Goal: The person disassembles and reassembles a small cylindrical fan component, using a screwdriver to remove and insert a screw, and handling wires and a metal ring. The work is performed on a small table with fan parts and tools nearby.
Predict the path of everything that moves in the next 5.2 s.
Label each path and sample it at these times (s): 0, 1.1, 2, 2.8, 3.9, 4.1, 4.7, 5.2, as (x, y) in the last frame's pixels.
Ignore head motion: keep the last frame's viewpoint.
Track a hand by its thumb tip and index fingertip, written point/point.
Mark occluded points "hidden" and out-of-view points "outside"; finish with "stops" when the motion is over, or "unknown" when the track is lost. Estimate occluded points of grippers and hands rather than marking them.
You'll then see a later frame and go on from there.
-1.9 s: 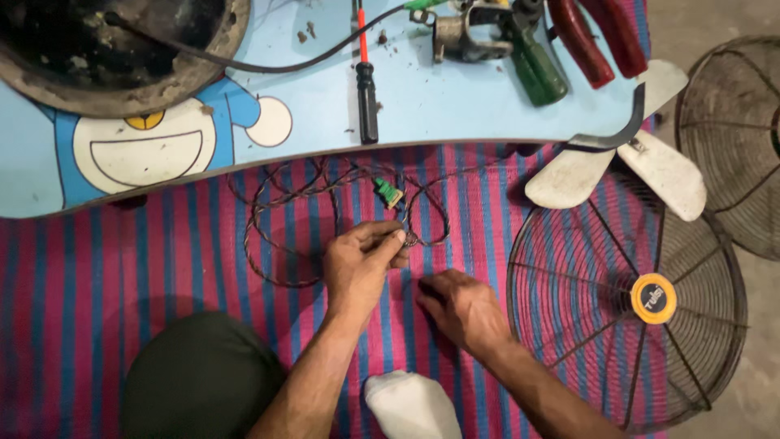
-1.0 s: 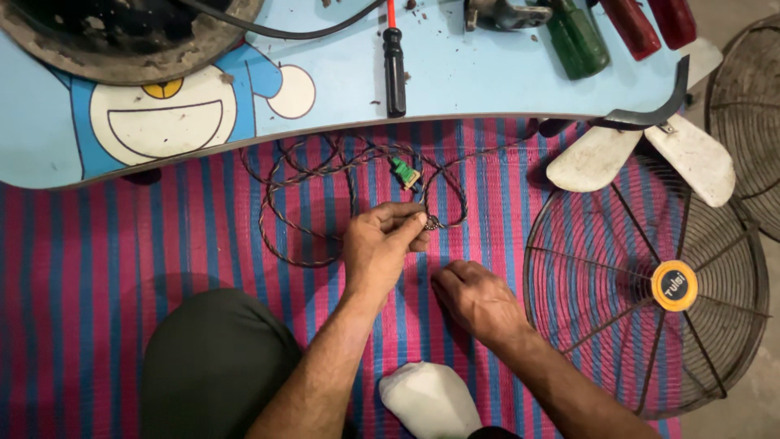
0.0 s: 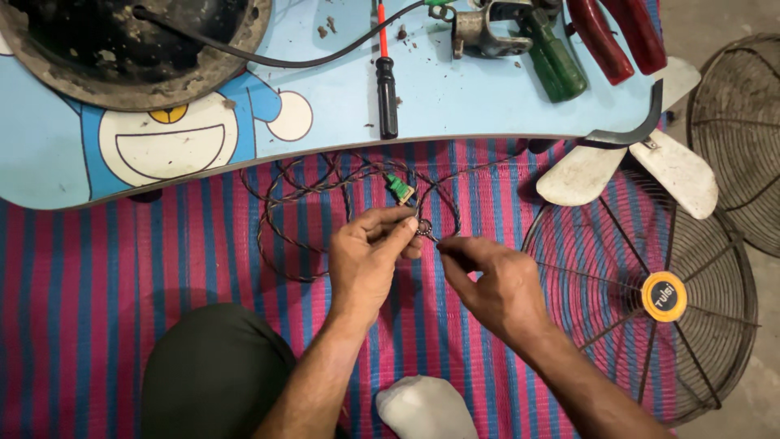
small metal ball-bearing ring: (423, 227) (428, 158) (387, 55) (420, 8) (444, 1) outside outside outside
left hand: (412, 221)/(415, 212) (410, 149)/(412, 131) (362, 37)/(368, 27) outside outside outside outside outside
right hand: (445, 257)/(446, 241) (487, 161)/(490, 126) (492, 16)/outside outside outside (493, 3)/outside (466, 33)/(470, 8) (475, 20)/outside

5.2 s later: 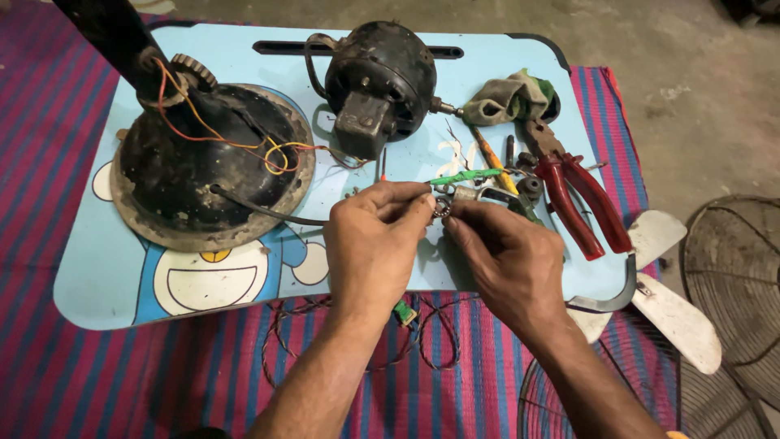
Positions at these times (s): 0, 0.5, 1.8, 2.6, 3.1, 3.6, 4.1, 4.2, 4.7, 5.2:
small metal ball-bearing ring: (440, 209) (400, 198) (415, 231) (415, 233) (416, 233) (420, 236) stops
screwdriver with black handle and red shaft: (384, 168) (407, 176) (389, 208) stops
left hand: (428, 199)/(425, 192) (389, 187)/(384, 181) (406, 220)/(405, 216) (405, 223)/(404, 219) (406, 223)/(404, 220) (412, 222)/(408, 218) (405, 226)/(403, 207) (409, 232)/(406, 211) (413, 245)/(410, 228) (414, 245)/(409, 227)
right hand: (455, 223)/(459, 206) (454, 225)/(456, 208) (455, 239)/(449, 223) (464, 246)/(456, 221) (441, 259)/(450, 220) (426, 254)/(435, 219) (430, 253)/(437, 225) stops

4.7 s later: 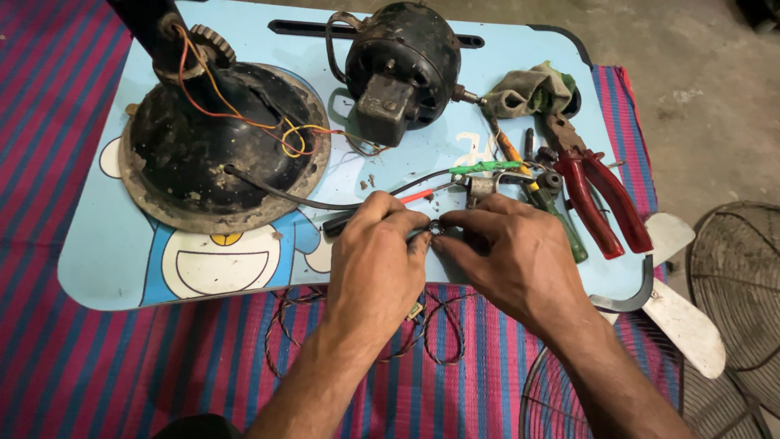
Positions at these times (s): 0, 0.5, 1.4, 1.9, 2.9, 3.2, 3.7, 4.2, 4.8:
screwdriver with black handle and red shaft: (405, 200) (405, 200) (405, 200) (402, 195) (385, 184) stops
left hand: (428, 235)/(425, 218) (429, 236)/(424, 217) (426, 232)/(423, 220) (403, 218)/(399, 203) (398, 207)/(396, 192) (397, 208)/(395, 193) (398, 209)/(393, 194) (398, 211)/(394, 195) (388, 207)/(394, 192)
right hand: (445, 243)/(454, 216) (448, 243)/(450, 218) (456, 243)/(457, 215) (471, 237)/(473, 212) (459, 229)/(463, 212) (442, 228)/(447, 212) (436, 230)/(435, 214) (440, 230)/(433, 214) (458, 224)/(448, 200)

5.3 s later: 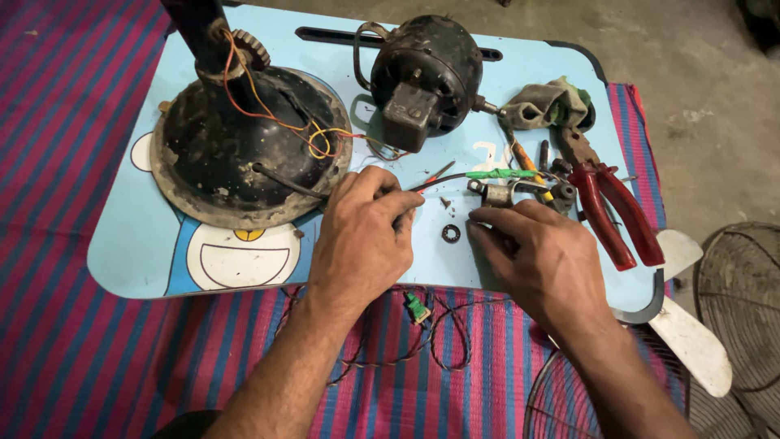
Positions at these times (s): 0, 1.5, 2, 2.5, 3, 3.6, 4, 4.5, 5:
right hand: (475, 234)/(481, 215) (461, 235)/(459, 221) (463, 234)/(461, 220) (471, 232)/(464, 214) (480, 230)/(473, 210) (465, 224)/(458, 209) (472, 231)/(473, 212) (464, 240)/(463, 223) (464, 238)/(462, 221)

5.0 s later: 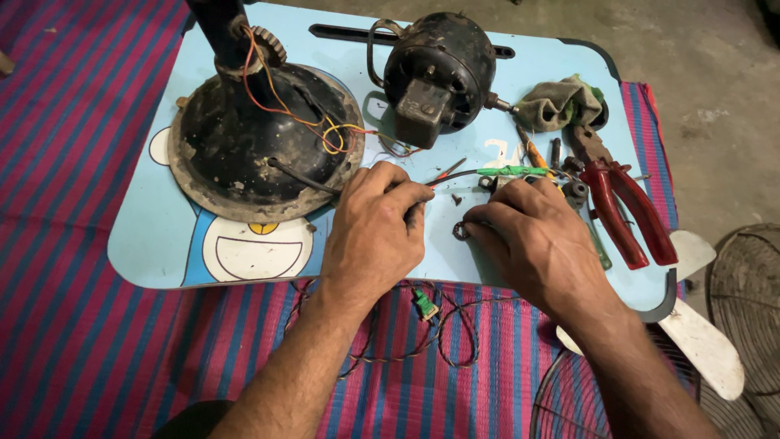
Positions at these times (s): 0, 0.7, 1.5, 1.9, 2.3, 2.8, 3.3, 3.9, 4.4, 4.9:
right hand: (475, 233)/(474, 216) (489, 219)/(486, 205) (431, 206)/(432, 188) (440, 205)/(444, 188) (483, 224)/(489, 211) (476, 233)/(484, 216) (479, 235)/(487, 224) (485, 233)/(494, 220) (468, 260)/(485, 223) (482, 242)/(491, 213)

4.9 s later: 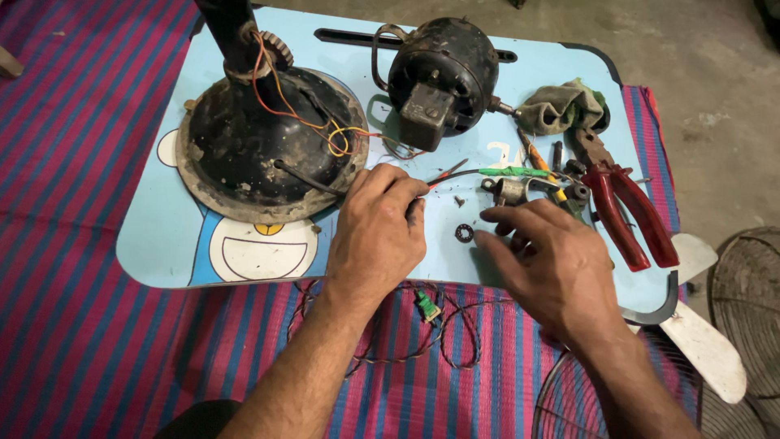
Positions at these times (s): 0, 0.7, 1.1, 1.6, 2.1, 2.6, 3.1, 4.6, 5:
screwdriver with black handle and red shaft: (435, 180) (422, 198) (432, 212) (508, 214) (587, 215) (557, 227) (555, 229) (555, 230) (550, 235)
left hand: (422, 202)/(424, 188) (424, 209)/(426, 180) (433, 214)/(432, 178) (379, 163)/(403, 155) (452, 239)/(444, 198) (458, 250)/(458, 208) (460, 249)/(462, 211) (462, 244)/(463, 218) (460, 245)/(462, 219)
right hand: (484, 242)/(493, 214) (485, 232)/(487, 199) (454, 226)/(441, 181) (490, 199)/(496, 177) (553, 211)/(543, 209) (530, 226)/(523, 218) (524, 229)/(518, 220) (525, 228)/(521, 222) (519, 231)/(518, 223)

